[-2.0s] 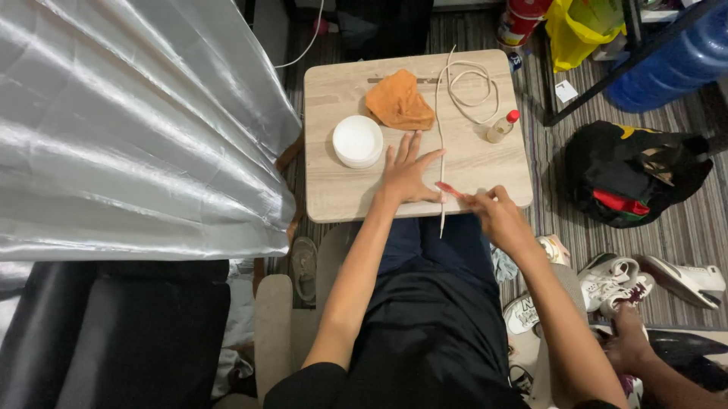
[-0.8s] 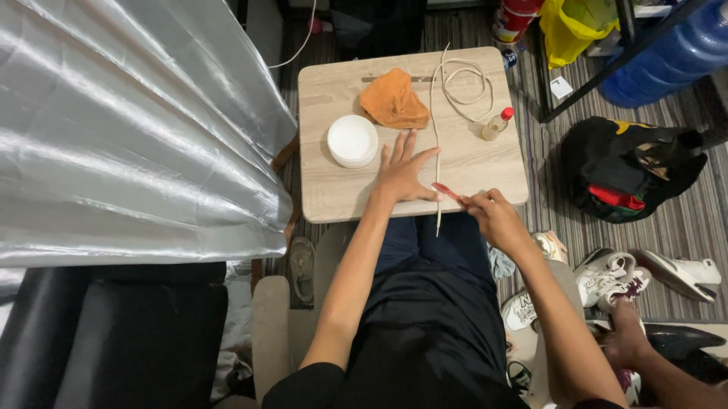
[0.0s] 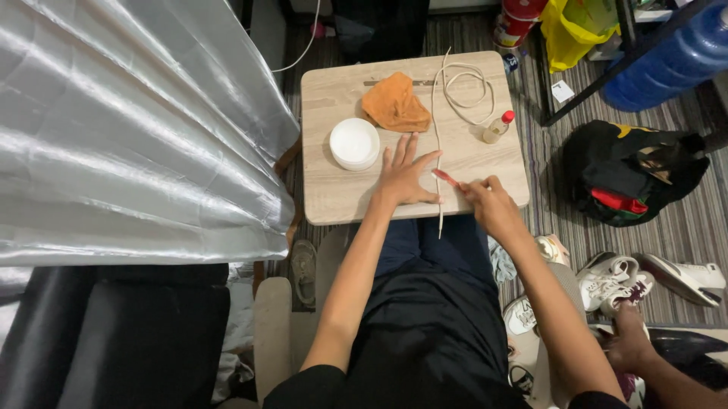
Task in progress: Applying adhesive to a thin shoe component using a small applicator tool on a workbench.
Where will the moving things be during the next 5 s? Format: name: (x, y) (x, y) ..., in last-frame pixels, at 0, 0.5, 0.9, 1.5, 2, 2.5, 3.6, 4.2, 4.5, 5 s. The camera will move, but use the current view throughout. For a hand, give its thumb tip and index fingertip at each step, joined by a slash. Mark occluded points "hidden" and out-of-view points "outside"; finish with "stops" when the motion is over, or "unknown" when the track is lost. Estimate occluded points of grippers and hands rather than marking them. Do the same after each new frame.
red toothbrush: (454, 183) (455, 197) (454, 192) (454, 190) (455, 189) (456, 190) (460, 197) (460, 197) (458, 175) (457, 170)
left hand: (441, 203)/(441, 152) (441, 203)/(441, 152) (440, 203)/(440, 152) (442, 203)/(442, 152) (446, 201)/(443, 153) (455, 195)/(447, 151) (454, 204)/(444, 151) stops
right hand: (467, 198)/(463, 192) (468, 210)/(466, 206) (466, 206)/(463, 202) (468, 203)/(465, 200) (471, 201)/(467, 197) (467, 201)/(464, 197) (472, 204)/(469, 202) (472, 204)/(468, 202) (470, 188)/(466, 185) (470, 180)/(468, 177)

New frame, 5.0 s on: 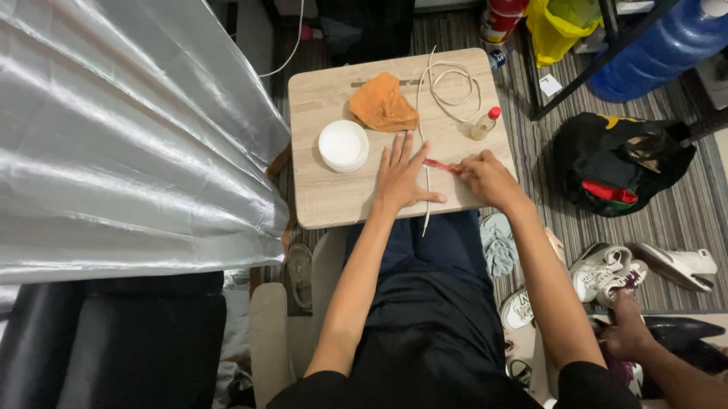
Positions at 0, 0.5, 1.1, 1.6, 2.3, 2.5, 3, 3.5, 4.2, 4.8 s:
red toothbrush: (447, 168) (446, 176) (447, 175) (448, 187) (448, 178) (445, 175) (444, 173) (445, 186) (446, 194) (446, 196)
left hand: (446, 204)/(428, 144) (446, 205)/(429, 143) (446, 204)/(429, 144) (446, 205)/(429, 143) (446, 204)/(429, 143) (445, 205)/(429, 144) (446, 205)/(429, 143) (446, 204)/(429, 143) (447, 204)/(429, 148) (427, 201)/(427, 165)
right hand: (460, 177)/(458, 175) (460, 185)/(457, 180) (461, 183)/(458, 181) (465, 194)/(462, 194) (463, 188)/(460, 184) (456, 186)/(454, 180) (459, 184)/(456, 179) (461, 196)/(458, 193) (457, 206)/(454, 201) (457, 205)/(453, 200)

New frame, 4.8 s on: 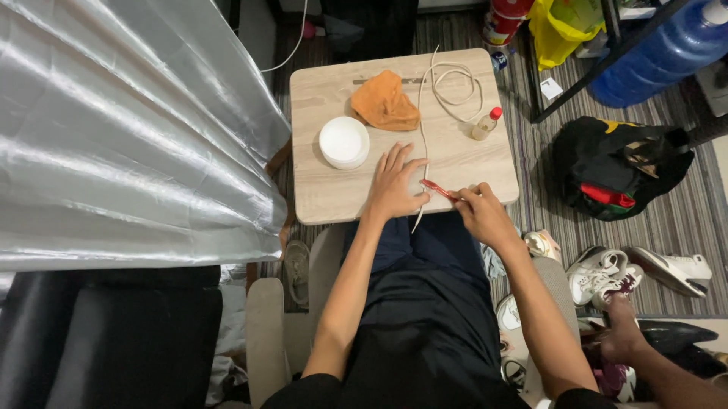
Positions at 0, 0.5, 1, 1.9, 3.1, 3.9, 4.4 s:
red toothbrush: (446, 194) (447, 194) (449, 178) (450, 185) stops
right hand: (456, 203)/(453, 199) (456, 204)/(453, 197) (465, 181)/(472, 184) (460, 192)/(467, 199) (460, 194)/(468, 193) stops

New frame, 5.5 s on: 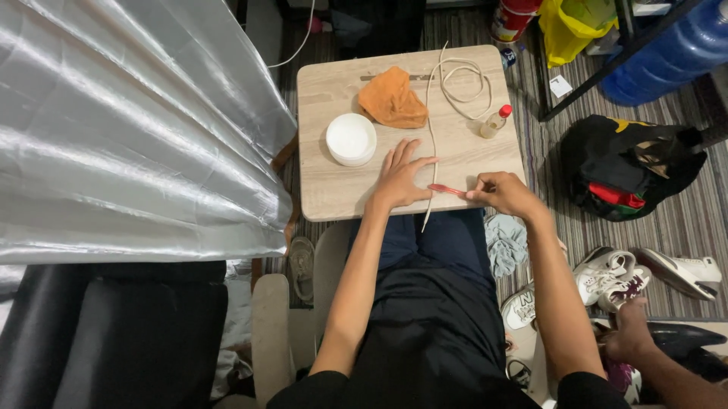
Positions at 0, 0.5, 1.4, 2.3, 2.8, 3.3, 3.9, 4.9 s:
red toothbrush: (456, 192) (457, 186) (457, 193) (456, 192) (456, 191) (458, 181) (457, 173) (459, 175)
right hand: (466, 198)/(475, 198) (469, 194)/(477, 192) (470, 198)/(478, 196) (467, 199)/(474, 198) (467, 197)/(475, 197) (467, 189)/(477, 190) (467, 182)/(477, 183) (468, 183)/(478, 186)

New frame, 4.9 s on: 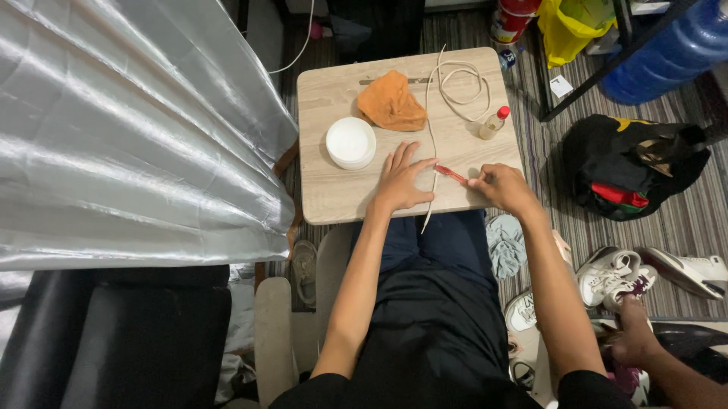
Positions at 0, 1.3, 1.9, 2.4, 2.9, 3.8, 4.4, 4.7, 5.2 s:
red toothbrush: (458, 177) (460, 189) (461, 180) (461, 177) (460, 176) (461, 180) (459, 195) (460, 183) (459, 192)
right hand: (468, 185)/(478, 188) (474, 195)/(480, 198) (472, 185)/(480, 189) (471, 184)/(480, 187) (470, 182)/(479, 183) (474, 187)/(481, 189) (471, 201)/(478, 202) (472, 191)/(479, 193) (472, 200)/(478, 200)

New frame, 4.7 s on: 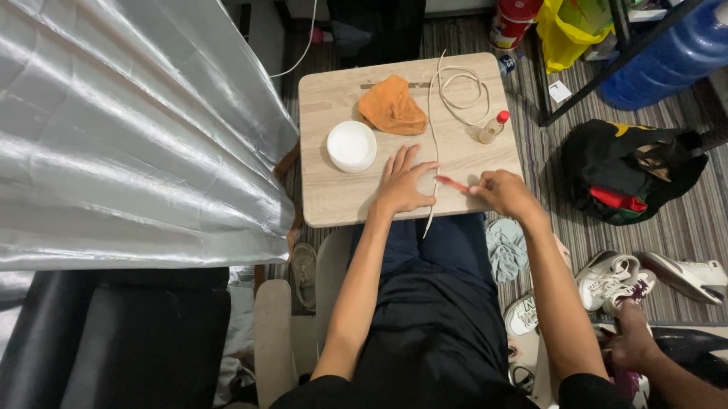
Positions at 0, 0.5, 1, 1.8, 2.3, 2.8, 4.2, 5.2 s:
red toothbrush: (460, 186) (459, 196) (460, 198) (460, 194) (459, 197) (462, 181) (477, 153) (498, 133)
orange cloth: (391, 108) (391, 108) (391, 108) (391, 108) (391, 108) (391, 108) (391, 108) (460, 155)
white shoelace: (436, 143) (435, 143) (436, 143) (436, 143) (435, 142) (436, 142) (444, 131) (444, 131)
left hand: (435, 203)/(438, 166) (435, 203)/(438, 166) (435, 203)/(438, 166) (435, 203)/(438, 166) (436, 203)/(439, 166) (436, 202)/(439, 166) (426, 168)/(427, 139) (456, 173)/(456, 135)
right hand: (472, 194)/(479, 196) (472, 203)/(478, 204) (474, 206)/(480, 206) (471, 202)/(479, 203) (471, 205)/(479, 204) (476, 188)/(482, 190) (488, 166)/(491, 157) (462, 146)/(469, 133)

